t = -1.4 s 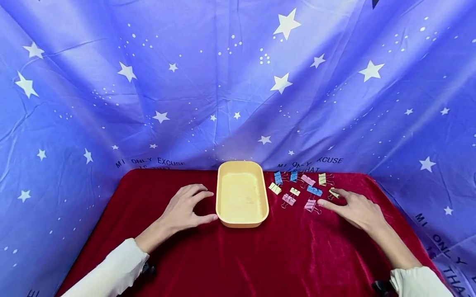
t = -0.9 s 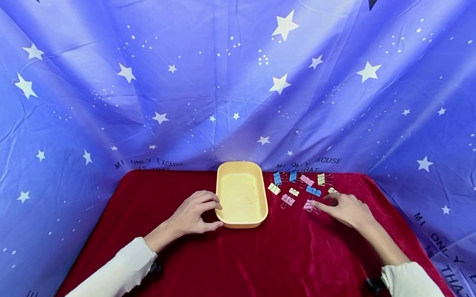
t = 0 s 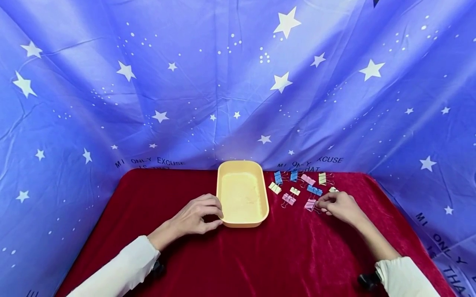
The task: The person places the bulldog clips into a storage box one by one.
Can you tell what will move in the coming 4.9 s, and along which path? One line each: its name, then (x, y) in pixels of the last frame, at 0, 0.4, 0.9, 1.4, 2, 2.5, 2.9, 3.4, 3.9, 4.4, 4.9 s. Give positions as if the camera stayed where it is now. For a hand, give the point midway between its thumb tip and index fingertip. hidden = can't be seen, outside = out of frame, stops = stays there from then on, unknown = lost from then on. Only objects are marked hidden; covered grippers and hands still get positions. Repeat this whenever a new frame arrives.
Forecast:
pink bulldog clip: (310, 205) (311, 204) (311, 205) (312, 200) (301, 187) (292, 182) (282, 174) (264, 171) (249, 173) (237, 173) (233, 182)
right hand: (324, 205) (326, 203) (325, 205) (326, 203) (315, 186) (309, 178) (298, 171) (279, 168) (261, 168) (248, 167) (242, 169)

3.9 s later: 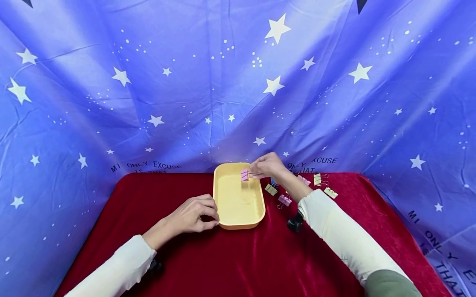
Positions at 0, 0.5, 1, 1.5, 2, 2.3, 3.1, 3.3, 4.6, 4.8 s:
pink bulldog clip: (245, 175) (233, 175) (229, 184) stops
right hand: (257, 170) (243, 169) (238, 172) (259, 169) (281, 177) (291, 180) (317, 188) (319, 190) stops

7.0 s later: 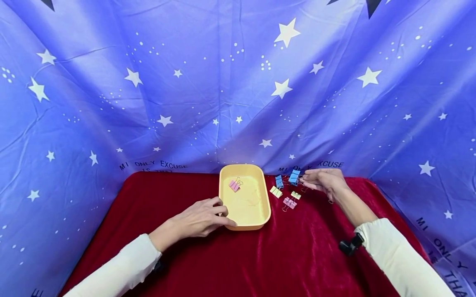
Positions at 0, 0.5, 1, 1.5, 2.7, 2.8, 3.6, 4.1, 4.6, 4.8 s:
blue bulldog clip: (295, 176) (282, 172) (268, 171) (257, 172) (250, 182) stops
right hand: (312, 176) (300, 171) (285, 168) (270, 167) (261, 169) (264, 169) (288, 175) (288, 183) stops

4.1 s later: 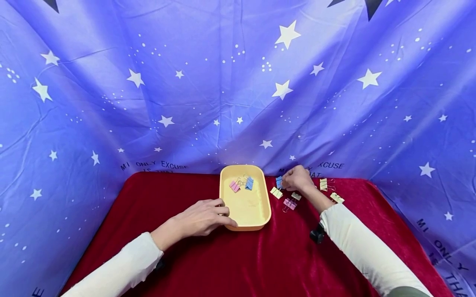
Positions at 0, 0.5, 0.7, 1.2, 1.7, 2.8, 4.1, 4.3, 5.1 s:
yellow bulldog clip: (276, 193) (276, 193) (275, 193) (277, 188) (281, 180) (268, 170) (247, 183) (247, 187) (248, 198)
right hand: (288, 183) (287, 184) (288, 184) (290, 180) (295, 173) (283, 163) (258, 175) (256, 179) (266, 177)

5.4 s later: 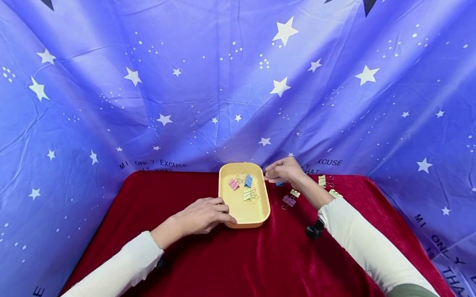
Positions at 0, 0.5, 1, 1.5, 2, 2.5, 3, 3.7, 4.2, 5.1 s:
small yellow bulldog clip: (295, 193) (295, 193) (295, 193) (295, 193) (293, 191) (294, 190) (293, 189) (290, 181) (279, 176) (260, 175)
right hand: (273, 173) (285, 180) (297, 189) (300, 192) (299, 193) (304, 192) (306, 186) (300, 178) (290, 172) (272, 170)

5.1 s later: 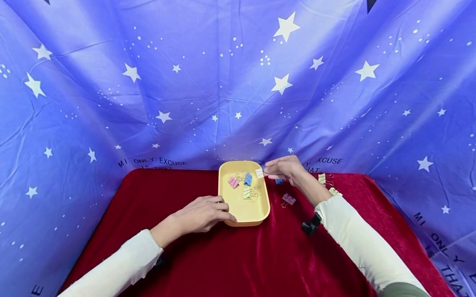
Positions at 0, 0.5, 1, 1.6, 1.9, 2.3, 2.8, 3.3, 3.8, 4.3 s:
small yellow bulldog clip: (260, 173) (252, 175) (244, 179) (237, 183) (233, 192) stops
right hand: (272, 168) (265, 168) (254, 173) (247, 177) (249, 179) (259, 175) (275, 172) (290, 169) (295, 172) (294, 172)

